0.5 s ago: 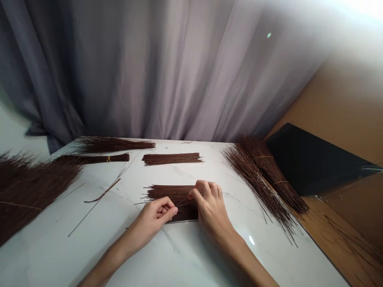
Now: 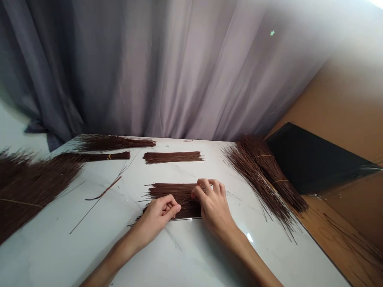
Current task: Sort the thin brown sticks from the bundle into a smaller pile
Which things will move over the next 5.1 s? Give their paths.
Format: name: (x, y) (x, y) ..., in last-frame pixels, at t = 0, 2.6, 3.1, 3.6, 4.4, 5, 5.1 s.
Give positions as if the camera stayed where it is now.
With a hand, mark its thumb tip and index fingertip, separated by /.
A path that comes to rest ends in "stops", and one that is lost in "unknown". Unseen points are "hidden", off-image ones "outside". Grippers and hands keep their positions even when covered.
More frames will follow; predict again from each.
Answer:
thin brown stick: hidden (195, 191) (194, 191) (206, 183) (266, 175) hidden hidden
right hand: (205, 197)/(194, 196) (197, 194)/(197, 199) (196, 196)/(195, 200) (210, 186)/(209, 190) (269, 175)/(269, 178) (216, 197)/(212, 198) (211, 201)/(207, 202)

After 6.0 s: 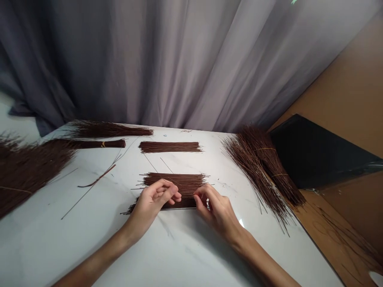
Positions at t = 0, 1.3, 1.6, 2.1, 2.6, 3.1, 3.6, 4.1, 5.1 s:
thin brown stick: (166, 184) (164, 174) (163, 173) (165, 172) (169, 188) hidden hidden hidden hidden
thin brown stick: (191, 194) (190, 196) (188, 196) (191, 196) (186, 205) (196, 224) (180, 218) (185, 210) (181, 209)
left hand: (176, 185)/(176, 192) (167, 177)/(170, 184) (167, 176)/(170, 184) (169, 177)/(172, 183) (179, 189)/(173, 183) (200, 224)/(192, 210) (190, 202)/(191, 209) (186, 211)/(185, 218) (185, 208)/(185, 216)
right hand: (199, 197)/(197, 199) (194, 198)/(196, 203) (194, 197)/(195, 201) (195, 199)/(195, 203) (190, 203)/(191, 209) (196, 198)/(197, 203) (202, 188)/(210, 207) (206, 196)/(197, 195) (206, 193)/(197, 186)

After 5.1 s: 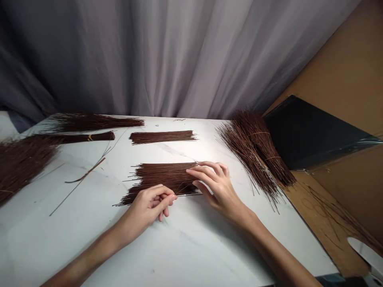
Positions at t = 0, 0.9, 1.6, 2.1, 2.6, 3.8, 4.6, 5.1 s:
thin brown stick: (174, 197) (168, 204) (180, 196) (177, 201) (176, 200) (166, 195) (258, 154) hidden
left hand: (177, 196)/(177, 204) (172, 184)/(171, 184) (181, 197)/(181, 197) (182, 193)/(186, 200) (181, 197)/(180, 204) (171, 185)/(174, 191) (162, 184)/(166, 185) (166, 188)/(166, 191)
right hand: (198, 181)/(189, 174) (169, 210)/(171, 212) (184, 188)/(189, 199) (184, 188)/(186, 197) (182, 191)/(186, 201) (176, 198)/(179, 202) (259, 154)/(253, 154) (238, 159)/(242, 153)

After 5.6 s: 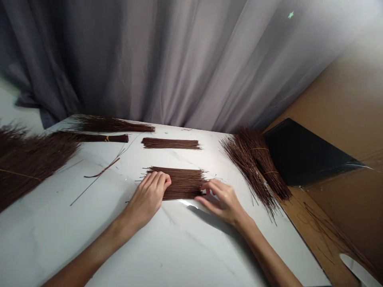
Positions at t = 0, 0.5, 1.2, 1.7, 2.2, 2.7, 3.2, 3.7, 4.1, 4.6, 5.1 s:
thin brown stick: hidden hidden hidden hidden hidden (164, 162) (161, 170) (160, 171) (160, 170) (173, 187) (161, 171)
thin brown stick: hidden hidden hidden hidden (188, 139) (172, 162) (171, 168) (171, 168) (170, 168) (180, 182) (177, 194)
left hand: (168, 182)/(170, 188) (170, 184)/(172, 187) (170, 184)/(174, 184) (171, 186)/(173, 191) (165, 179)/(168, 183) (164, 175)/(166, 176) (167, 173)/(167, 178) (168, 173)/(167, 180) (166, 172)/(167, 180) (177, 192)/(174, 206) (165, 174)/(162, 185)
right hand: (203, 192)/(205, 189) (187, 197)/(185, 194) (180, 147)/(178, 144) (180, 144)/(178, 146) (189, 138)/(186, 139) (183, 175)/(179, 176) (177, 179)/(175, 181) (176, 181)/(176, 177) (175, 181)/(176, 176) (181, 176)/(181, 183) (184, 194)/(179, 199)

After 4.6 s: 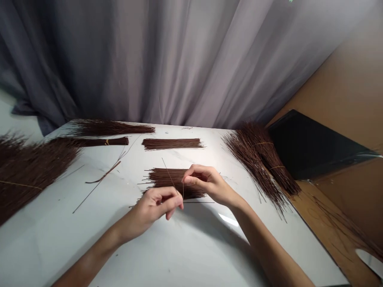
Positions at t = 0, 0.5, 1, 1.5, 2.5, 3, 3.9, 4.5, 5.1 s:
thin brown stick: (176, 190) (163, 174) (182, 203) (175, 189) (167, 186) (175, 198) (177, 201) stops
thin brown stick: (183, 184) (180, 196) hidden hidden hidden hidden hidden hidden hidden
left hand: (180, 196)/(178, 210) (168, 177)/(165, 188) (185, 199)/(178, 215) (177, 185)/(177, 200) (175, 185)/(170, 196) (177, 192)/(171, 201) (179, 196)/(174, 205) (179, 195)/(174, 206) (180, 197)/(177, 208)
right hand: (184, 179)/(185, 185) (188, 196)/(183, 202) (194, 187)/(194, 198) (191, 188)/(195, 198) (196, 193)/(190, 197) (204, 182)/(193, 186) (193, 184)/(186, 182) (200, 182)/(191, 186) (199, 183)/(196, 187)

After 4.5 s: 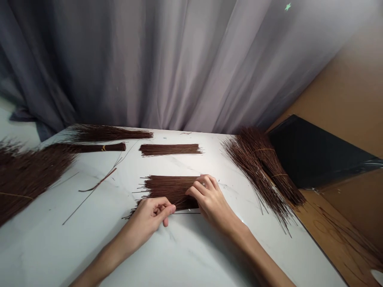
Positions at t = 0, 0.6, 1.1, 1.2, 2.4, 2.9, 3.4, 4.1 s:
thin brown stick: (172, 212) (172, 214) (168, 209) (167, 209) (175, 216) (176, 219) (174, 212) (167, 218)
left hand: (175, 206)/(170, 218) (175, 208)/(172, 220) (173, 200)/(171, 205) (174, 200)/(171, 207) (176, 214)/(173, 223) (175, 216)/(171, 227) (175, 209)/(171, 222) (177, 205)/(177, 211)
right hand: (198, 192)/(187, 195) (196, 193)/(193, 197) (211, 188)/(206, 181) (212, 188)/(207, 181) (201, 195)/(195, 197) (204, 200)/(199, 205) (205, 192)/(204, 200) (184, 199)/(183, 203)

